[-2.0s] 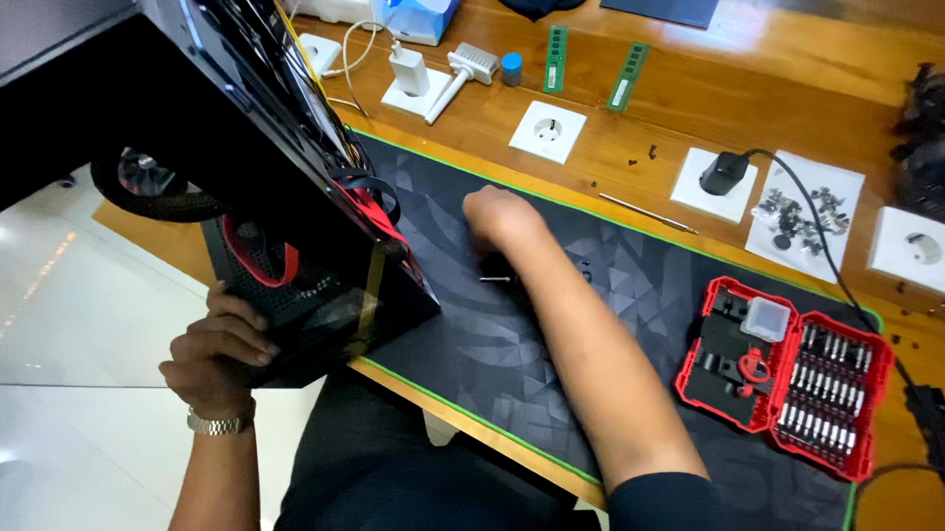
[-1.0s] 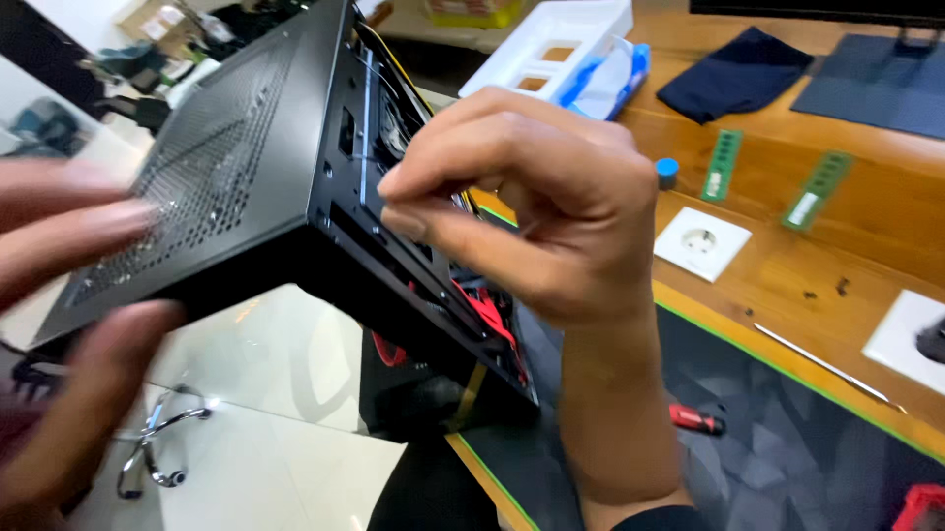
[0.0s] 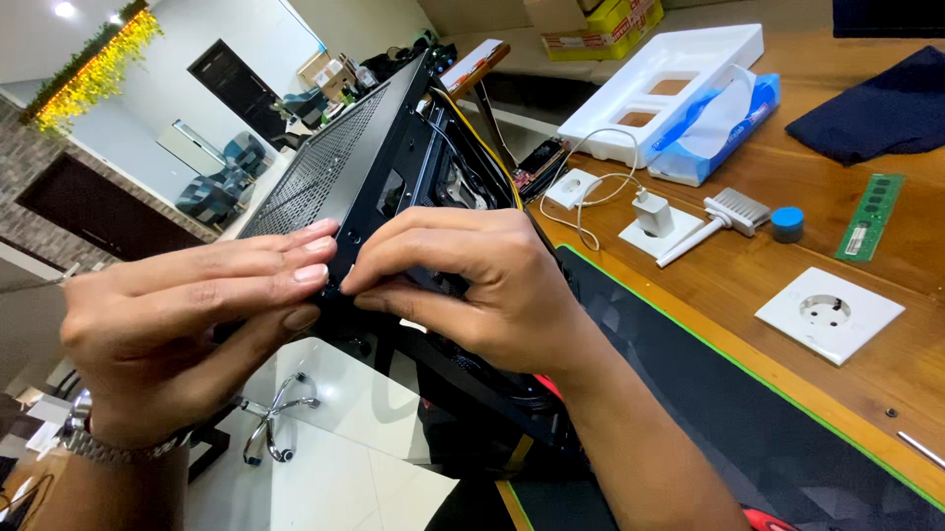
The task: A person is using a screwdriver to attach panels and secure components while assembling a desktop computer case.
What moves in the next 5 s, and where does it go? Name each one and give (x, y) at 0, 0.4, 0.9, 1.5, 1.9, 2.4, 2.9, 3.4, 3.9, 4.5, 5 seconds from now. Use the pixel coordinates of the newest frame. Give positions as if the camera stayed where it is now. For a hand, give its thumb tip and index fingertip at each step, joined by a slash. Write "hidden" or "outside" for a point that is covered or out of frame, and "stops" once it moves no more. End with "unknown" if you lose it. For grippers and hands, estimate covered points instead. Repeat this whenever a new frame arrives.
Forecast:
red and black screwdriver: (762, 521) (762, 521) (762, 521) (762, 521) (762, 521) (762, 521) (762, 521) (762, 521) (762, 521) (762, 521) (740, 481)
left hand: (320, 310)/(314, 281) (329, 303)/(329, 274) (334, 296)/(329, 268) (326, 297)/(344, 281) (322, 314)/(359, 301) (325, 313)/(362, 292) (326, 307)/(350, 294) (326, 294)/(335, 289) (325, 308)/(356, 297) (358, 286)/(386, 286) (380, 245)/(400, 250)
right hand: (356, 299)/(350, 288) (365, 299)/(351, 292) (362, 297)/(354, 285) (362, 300)/(361, 286) (368, 298)/(362, 286) (365, 296)/(368, 286) (369, 299)/(363, 292) (372, 302)/(363, 288) (374, 290)/(368, 291) (517, 295)/(520, 293) (789, 495)/(783, 483)

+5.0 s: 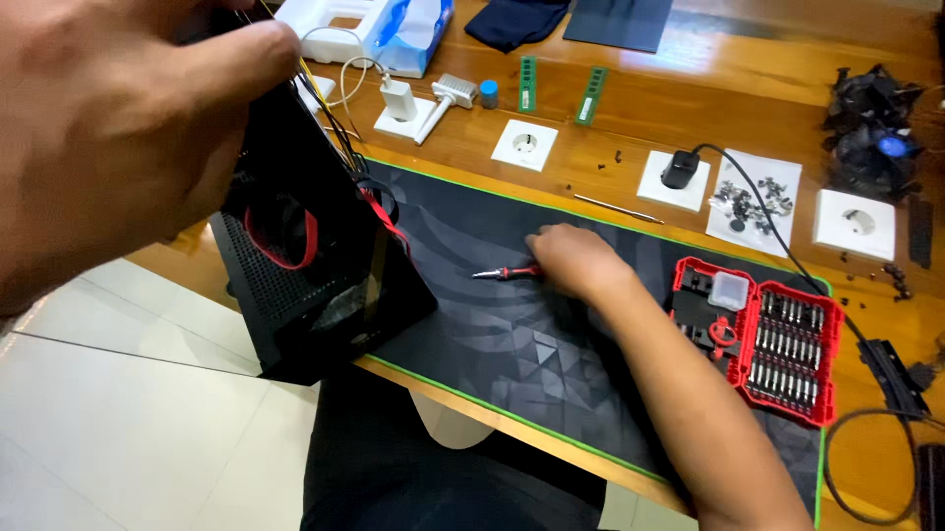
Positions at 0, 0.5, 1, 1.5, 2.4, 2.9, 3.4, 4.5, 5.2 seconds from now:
red and black screwdriver: (526, 271) (520, 143) outside outside outside (423, 13) (412, 8) (419, 3) outside
small screw: hidden hidden hidden (300, 48) (310, 57) (311, 57) (324, 49) (335, 46) (326, 46)
right hand: (551, 264)/(545, 261) (541, 167)/(544, 150) outside outside (444, 6)/outside outside outside outside (440, 1)/outside

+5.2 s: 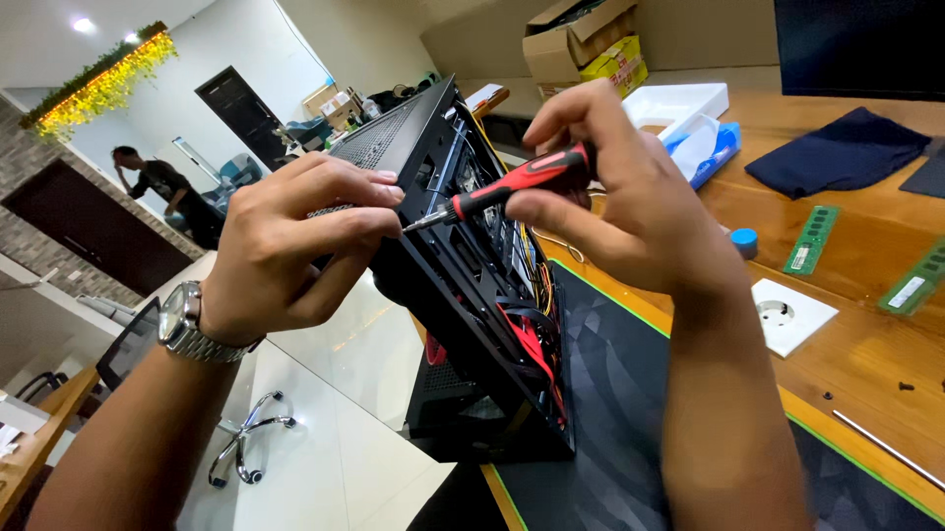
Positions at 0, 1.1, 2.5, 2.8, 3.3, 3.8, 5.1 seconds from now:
left hand: (376, 227)/(395, 232) (383, 224)/(376, 223) stops
right hand: (512, 199)/(537, 157) (505, 201)/(539, 164) (508, 196)/(552, 184) (515, 226)/(536, 170) (503, 221)/(529, 169) (512, 208)/(530, 176) (512, 204)/(527, 184)

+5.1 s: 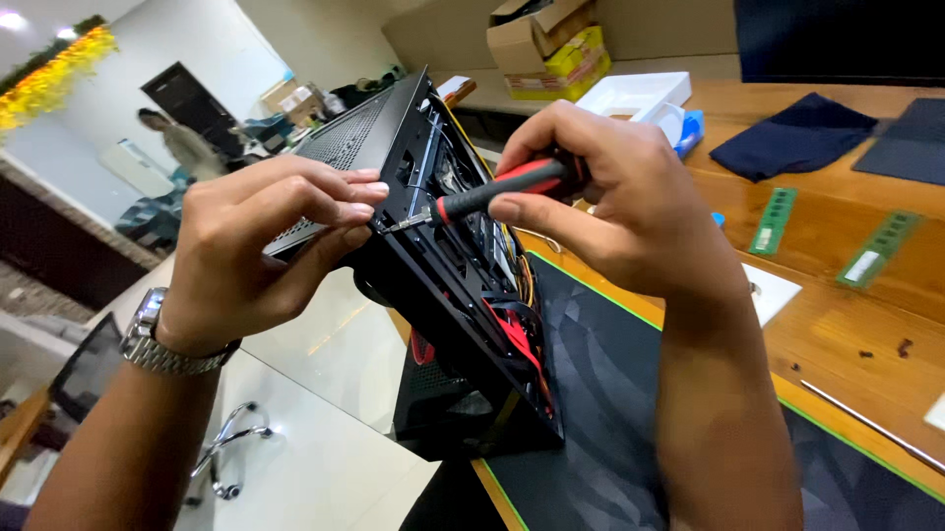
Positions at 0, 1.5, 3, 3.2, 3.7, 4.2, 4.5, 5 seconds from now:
red and black screwdriver: (484, 196) (708, 526) (735, 528) stops
left hand: (371, 230)/(354, 228) (434, 190)/(425, 200) (349, 441)/(306, 370) (427, 441)/(396, 407) (409, 435)/(419, 406) (417, 424)/(427, 415) (378, 453)/(378, 450) (353, 495)/(360, 483)
right hand: (495, 201)/(509, 180) outside (565, 372)/(566, 366) (557, 373)/(551, 363) (548, 367)/(547, 363) (550, 381)/(550, 382) (548, 384)/(543, 385) (544, 383)/(542, 387)

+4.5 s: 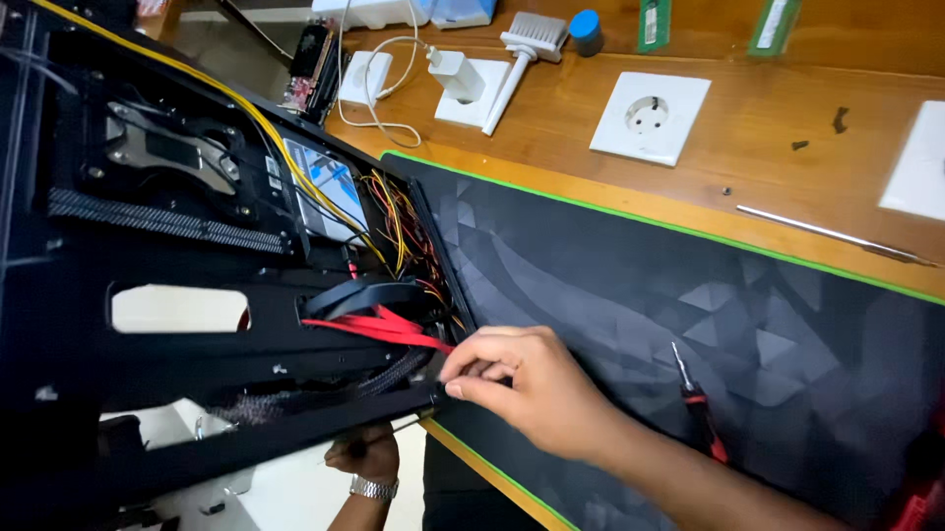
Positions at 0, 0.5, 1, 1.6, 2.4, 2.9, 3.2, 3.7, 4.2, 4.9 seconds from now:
red and black screwdriver: (700, 413) (700, 413) (700, 413) (700, 413) (700, 413) (700, 413) (700, 413) (700, 413) (659, 389) (586, 346)
left hand: (325, 457)/(324, 453) (320, 511)/(322, 495) (336, 525)/(341, 494) outside/(347, 488) (330, 503)/(341, 446) (338, 453)/(355, 449) (334, 451)/(354, 449) (326, 443)/(338, 434) (341, 432)/(360, 403) (385, 410)/(373, 378)
right hand: (449, 384)/(443, 387) (441, 394)/(441, 400) (438, 391)/(437, 387) (441, 393)/(438, 395) (433, 394)/(456, 402) (439, 383)/(455, 397) (429, 378)/(457, 393) (439, 380)/(457, 391) (637, 366)/(670, 365) (563, 387)/(557, 353)

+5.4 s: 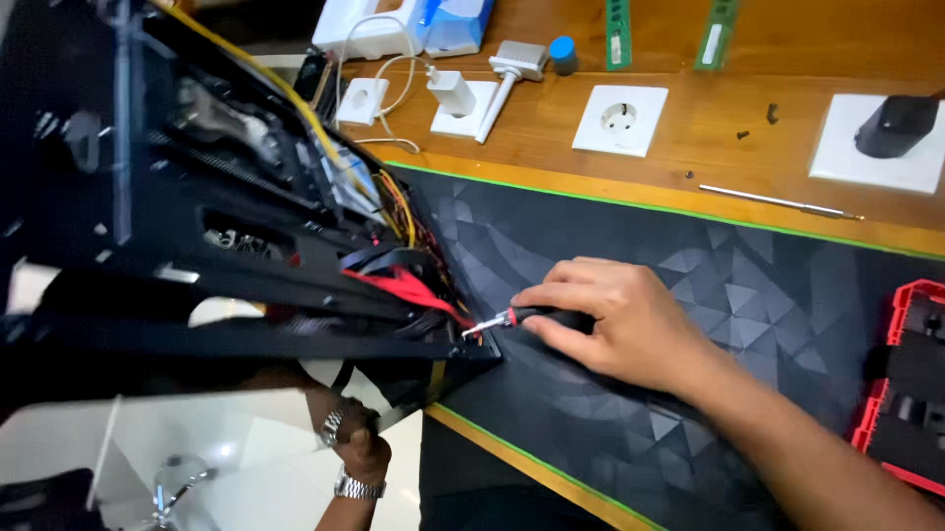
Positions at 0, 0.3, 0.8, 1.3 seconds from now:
red and black screwdriver: (532, 316) (522, 324) (507, 325) (509, 317)
left hand: (358, 433)/(355, 403) (361, 444)/(334, 423) (347, 451)/(323, 404) (347, 446)/(362, 423)
right hand: (527, 327)/(516, 311) (519, 327)/(507, 316) (509, 330)/(499, 322) (515, 320)/(518, 316)

